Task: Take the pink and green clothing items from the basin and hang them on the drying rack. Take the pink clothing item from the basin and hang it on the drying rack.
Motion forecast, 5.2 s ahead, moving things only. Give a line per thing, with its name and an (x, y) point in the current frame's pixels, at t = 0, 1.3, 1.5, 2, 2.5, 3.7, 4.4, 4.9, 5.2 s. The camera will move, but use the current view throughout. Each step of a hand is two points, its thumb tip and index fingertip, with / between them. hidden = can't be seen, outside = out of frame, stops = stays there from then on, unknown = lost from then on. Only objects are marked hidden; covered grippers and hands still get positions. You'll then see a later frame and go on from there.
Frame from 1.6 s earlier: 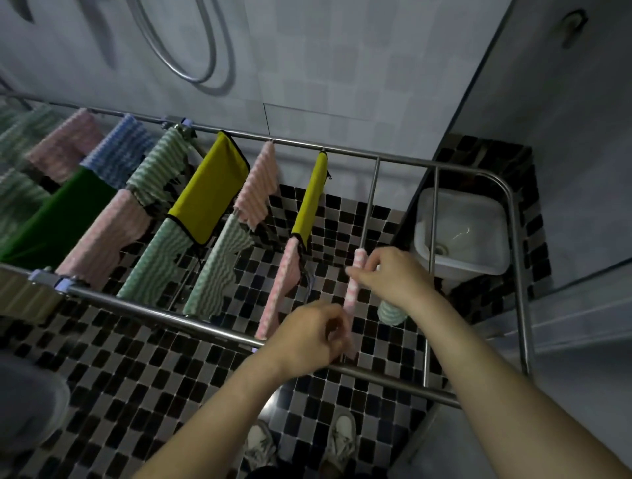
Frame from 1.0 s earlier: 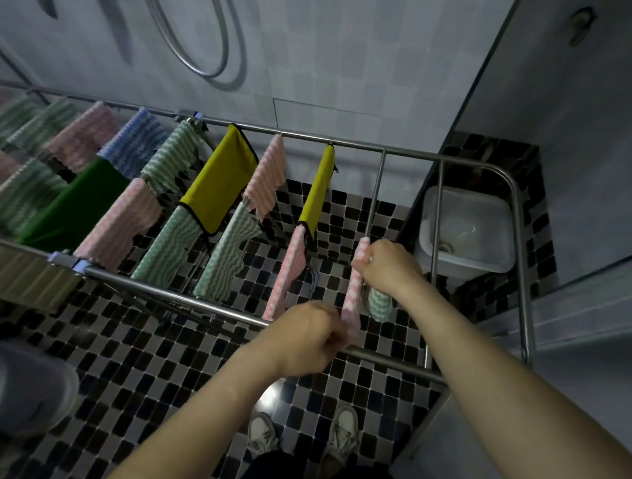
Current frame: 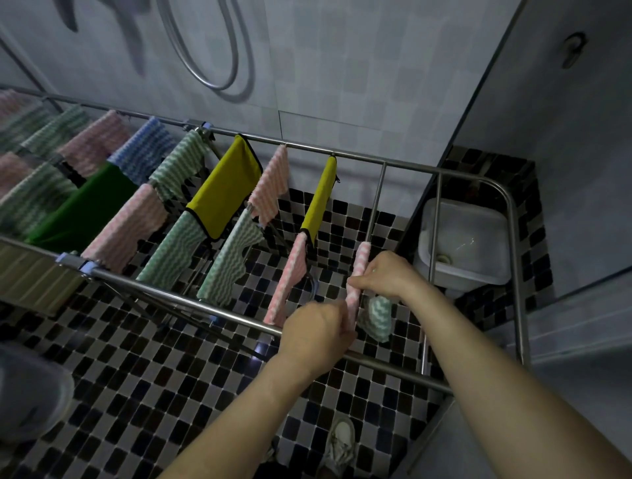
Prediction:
pink and white striped cloth: (357, 283) (355, 310) stops
green and white striped cloth: (377, 318) (339, 225) (365, 206) (374, 211) (376, 193) stops
left hand: (354, 320)/(344, 322) (290, 206)/(296, 207) (321, 174)/(321, 166) (356, 196)/(360, 173) (364, 192)/(366, 168) (314, 225)/(313, 212) (239, 248)/(242, 237) outside outside
right hand: (348, 278)/(363, 286) (395, 192)/(381, 192) (429, 169)/(414, 174) (415, 188)/(411, 193) (398, 179)/(398, 184) (324, 195)/(322, 191) (239, 200)/(236, 203) outside outside

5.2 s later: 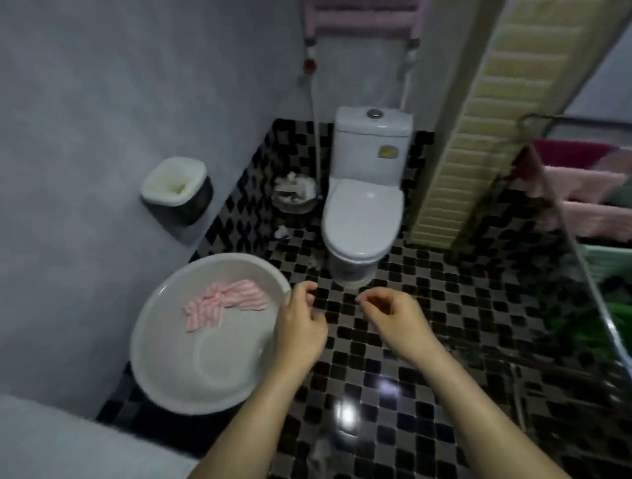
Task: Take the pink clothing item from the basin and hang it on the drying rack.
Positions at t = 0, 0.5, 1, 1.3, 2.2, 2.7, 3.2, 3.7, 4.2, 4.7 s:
pink and white striped cloth: (204, 310) (204, 310) (203, 307) (214, 312) (455, 395) outside outside outside hidden hidden
pink and white striped cloth: (243, 294) (243, 294) (231, 316) (250, 306) (511, 362) outside outside outside hidden hidden
left hand: (320, 311)/(323, 283) (217, 324)/(213, 303) (208, 317)/(209, 314) (198, 274)/(204, 275) (528, 344)/(524, 353) outside unknown
right hand: (364, 303)/(356, 301) (240, 317)/(231, 303) (238, 314)/(233, 313) (246, 287)/(238, 290) (519, 366)/(507, 338) outside outside unknown

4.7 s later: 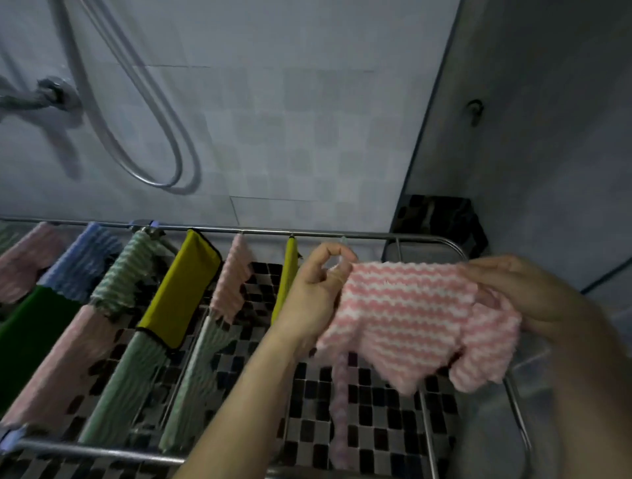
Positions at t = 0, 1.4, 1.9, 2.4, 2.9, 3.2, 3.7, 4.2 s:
pink and white striped cloth: (400, 318) (400, 274) (402, 264) (402, 276) stops
pink and white striped cloth: (488, 344) (422, 289) (436, 289) (445, 345) (462, 408) (471, 432) (419, 400) (423, 402)
left hand: (345, 264)/(357, 270) (417, 309)/(410, 273) (416, 288)/(408, 268) (431, 315)/(436, 335) (431, 348)/(430, 370) (419, 359)/(411, 386) (395, 341)/(384, 332) (432, 447)/(415, 392)
right hand: (446, 272)/(456, 296) (402, 243)/(401, 257) (415, 252)/(423, 255) (425, 320)/(423, 293) (512, 386)/(503, 377) (505, 374)/(501, 383) (454, 352)/(454, 364) (427, 416)/(424, 423)

